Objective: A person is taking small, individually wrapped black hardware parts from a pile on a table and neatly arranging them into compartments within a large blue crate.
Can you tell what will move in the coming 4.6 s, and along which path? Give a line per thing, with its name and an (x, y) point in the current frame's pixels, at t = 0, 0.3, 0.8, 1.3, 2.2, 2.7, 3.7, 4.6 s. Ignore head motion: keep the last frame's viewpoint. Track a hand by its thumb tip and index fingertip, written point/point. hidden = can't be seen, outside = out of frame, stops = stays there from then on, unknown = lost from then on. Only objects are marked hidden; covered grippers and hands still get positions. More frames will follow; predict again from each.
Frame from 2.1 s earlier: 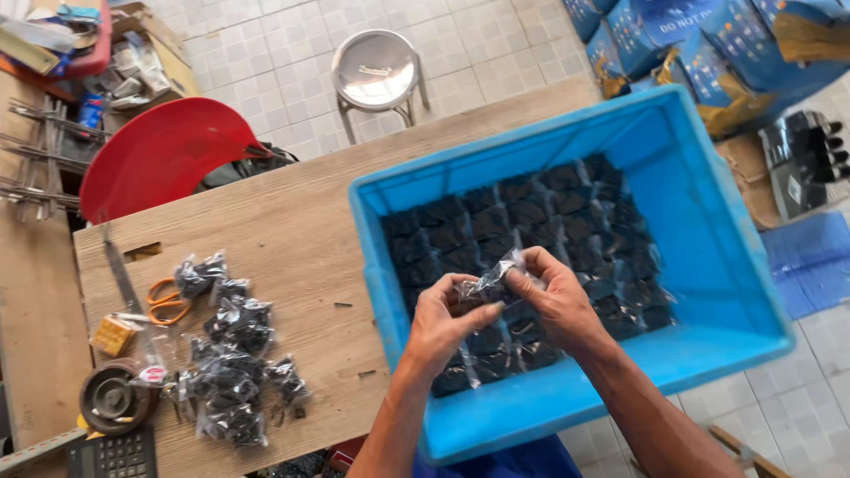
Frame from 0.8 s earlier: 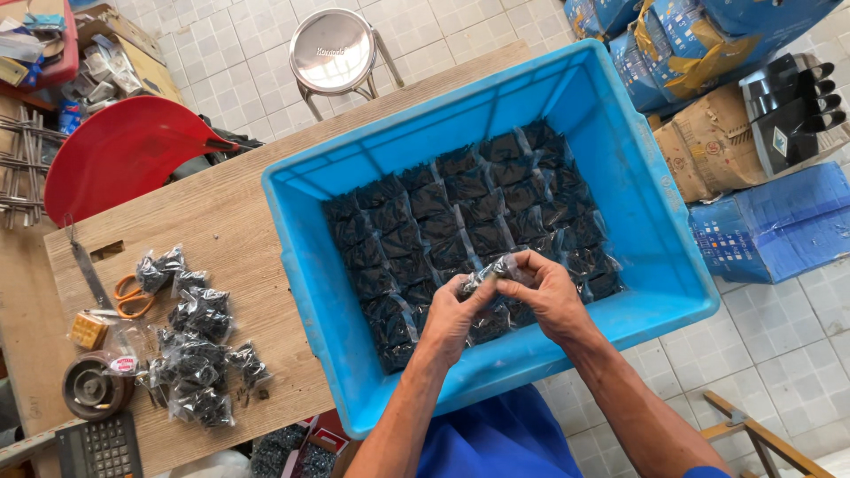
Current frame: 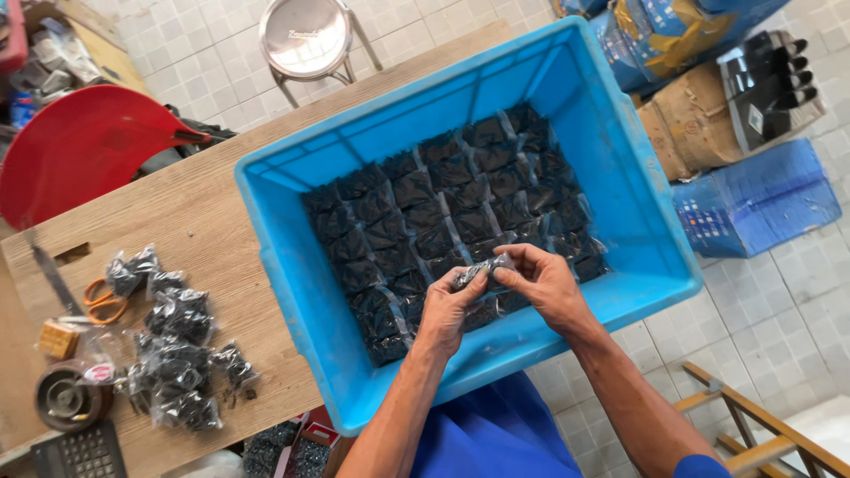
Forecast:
small clear bag of black hardware: (483, 270) (509, 267) (558, 269) (559, 272) (555, 267) hidden hidden hidden
small clear bag of black hardware: (142, 263) (142, 263) (142, 263) (142, 263) (142, 263) (142, 263) (135, 291) (475, 262)
left hand: (489, 273)/(484, 273) (512, 266)/(506, 269) (561, 270)/(547, 265) (556, 275)/(551, 276) (529, 270)/(520, 273) (184, 324)/(194, 324) (103, 330)/(112, 314) (468, 270)/(457, 254)
right hand: (491, 271)/(494, 251) (518, 281)/(519, 251) (565, 269)/(567, 247) (572, 254)/(576, 264) (567, 278)/(563, 261) (193, 304)/(211, 295) (104, 335)/(108, 301) (476, 272)/(475, 254)

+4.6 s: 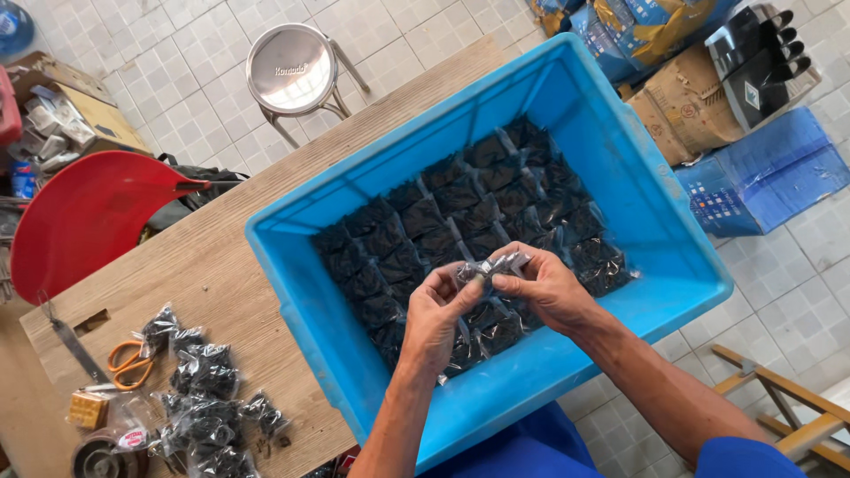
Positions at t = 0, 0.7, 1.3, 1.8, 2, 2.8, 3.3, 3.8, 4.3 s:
small clear bag of black hardware: (489, 270) (514, 269) (508, 278) (514, 279) (519, 281) (556, 284) (553, 294) hidden hidden
left hand: (484, 280)/(470, 264) (509, 281)/(494, 264) (508, 276)/(507, 287) (508, 279)/(508, 300) (516, 284)/(510, 293) (555, 302)/(536, 298) (550, 313)/(545, 294) (237, 377)/(238, 363) (201, 453)/(210, 444)
right hand: (492, 280)/(488, 261) (508, 278)/(512, 274) (505, 291)/(505, 263) (515, 288)/(513, 258) (522, 296)/(523, 255) (573, 278)/(568, 273) (556, 279)/(559, 283) (265, 353)/(269, 338) (175, 312)/(176, 306)

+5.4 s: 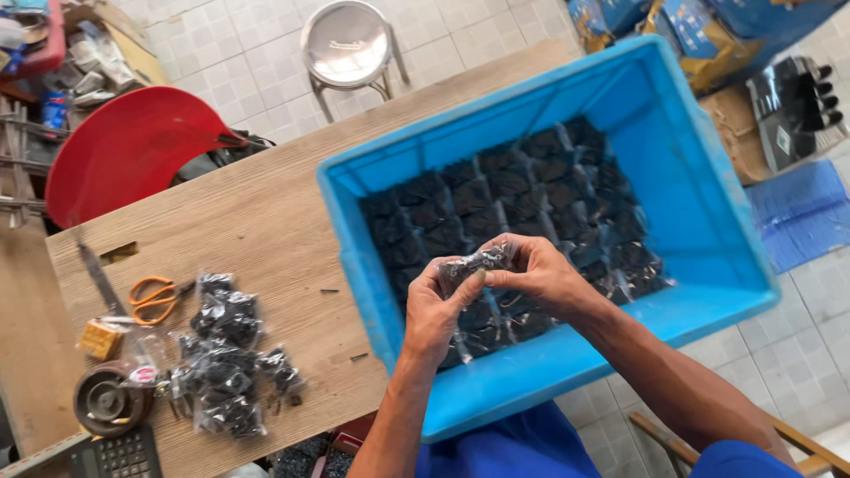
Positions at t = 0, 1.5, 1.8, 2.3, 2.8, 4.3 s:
small clear bag of black hardware: (474, 264) (543, 265) (560, 253) (590, 249) (582, 264) hidden
left hand: (480, 277)/(470, 262) (555, 275)/(528, 250) (565, 256)/(550, 256) (589, 250)/(575, 261) (566, 277)/(559, 276) (484, 267)/(487, 267)
right hand: (479, 278)/(478, 256) (547, 287)/(540, 251) (571, 264)/(558, 247) (596, 260)/(588, 238) (585, 280)/(592, 249) (465, 249)/(470, 239)

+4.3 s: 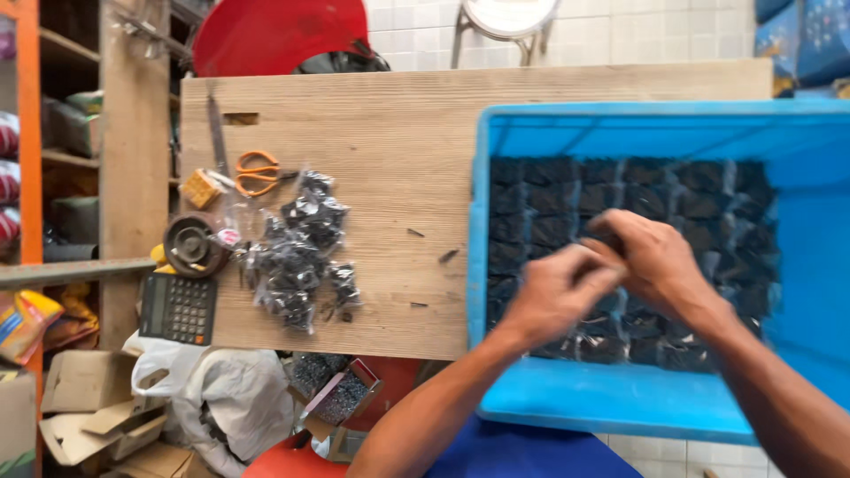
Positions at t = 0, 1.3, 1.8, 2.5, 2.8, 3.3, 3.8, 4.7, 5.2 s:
small clear bag of black hardware: (316, 218) (363, 213) (582, 278) (690, 309) (660, 306) (644, 313) (652, 308) (647, 323) (634, 316)
left hand: (617, 274)/(616, 274) (346, 215)/(356, 210) (595, 287)/(569, 250) (602, 267)/(659, 281) (669, 319)/(644, 282) (661, 321)/(643, 269) (660, 309)/(617, 268) (637, 327)/(622, 319) (618, 331)/(599, 318)
right hand: (587, 246)/(593, 238) (361, 262)/(357, 256) (597, 288)/(599, 273) (685, 322)/(699, 295) (678, 310)/(678, 281) (675, 308)/(657, 289) (650, 324)/(644, 310) (662, 332)/(659, 318) (653, 328)/(659, 305)

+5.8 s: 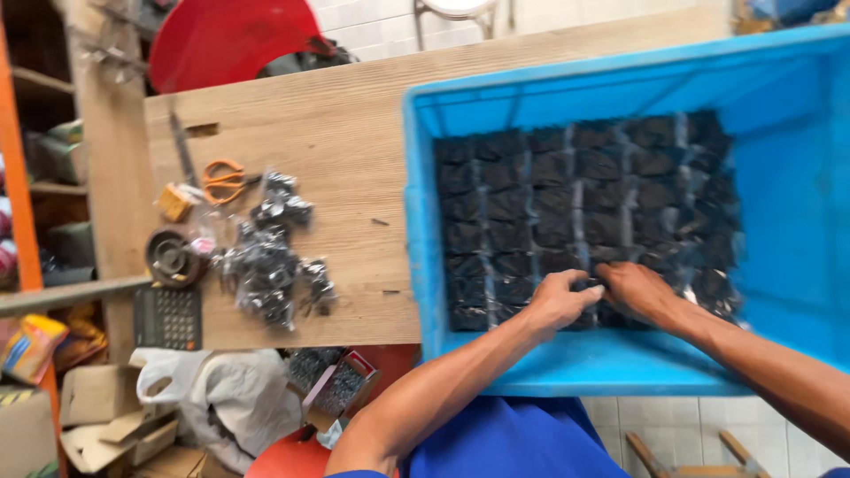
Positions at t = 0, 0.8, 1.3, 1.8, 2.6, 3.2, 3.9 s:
small clear bag of black hardware: (291, 211) (306, 196) (277, 203) (489, 255) (579, 283) (609, 293) (577, 277)
left hand: (603, 288)/(590, 276) (290, 273)/(298, 272) (288, 212)/(296, 198) (505, 288)/(496, 256) (592, 322)/(574, 255) (568, 307)/(586, 265) (581, 286)/(570, 268)
right hand: (604, 293)/(605, 281) (316, 212)/(324, 190) (307, 245)/(292, 220) (504, 251)/(509, 248) (593, 292)/(587, 277) (618, 291)/(621, 281) (567, 297)/(571, 261)

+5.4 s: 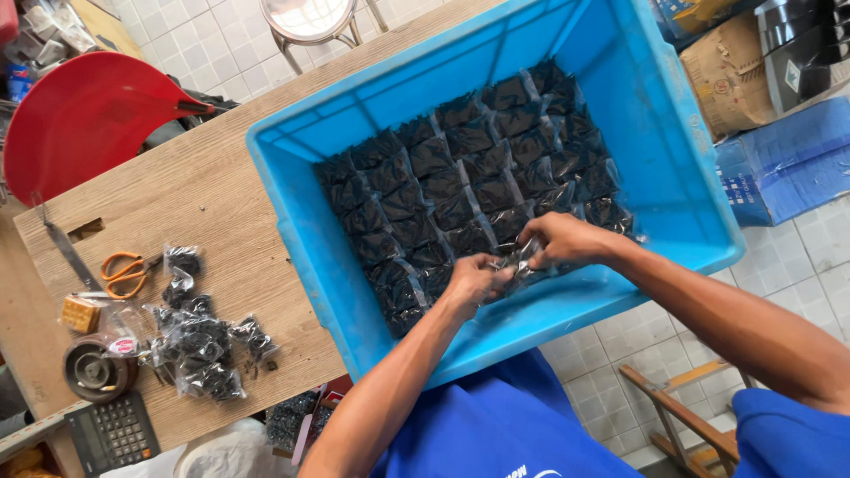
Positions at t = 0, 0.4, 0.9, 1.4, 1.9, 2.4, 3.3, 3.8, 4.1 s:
small clear bag of black hardware: (182, 262) (182, 262) (182, 262) (182, 262) (182, 262) (182, 262) (149, 270) (353, 243) (413, 253)
left hand: (516, 271)/(505, 265) (523, 278)/(512, 273) (529, 281)/(509, 279) (521, 294)/(513, 254) (510, 264)/(505, 249) (227, 304)/(224, 303) (166, 285)/(177, 273) (356, 259)/(355, 251) (410, 258)/(406, 246)
right hand: (531, 266)/(521, 245) (540, 272)/(543, 265) (535, 273)/(545, 265) (535, 256)/(526, 247) (535, 253)/(529, 242) (214, 288)/(227, 275) (154, 305)/(158, 283) (365, 264)/(374, 245) (418, 271)/(420, 225)

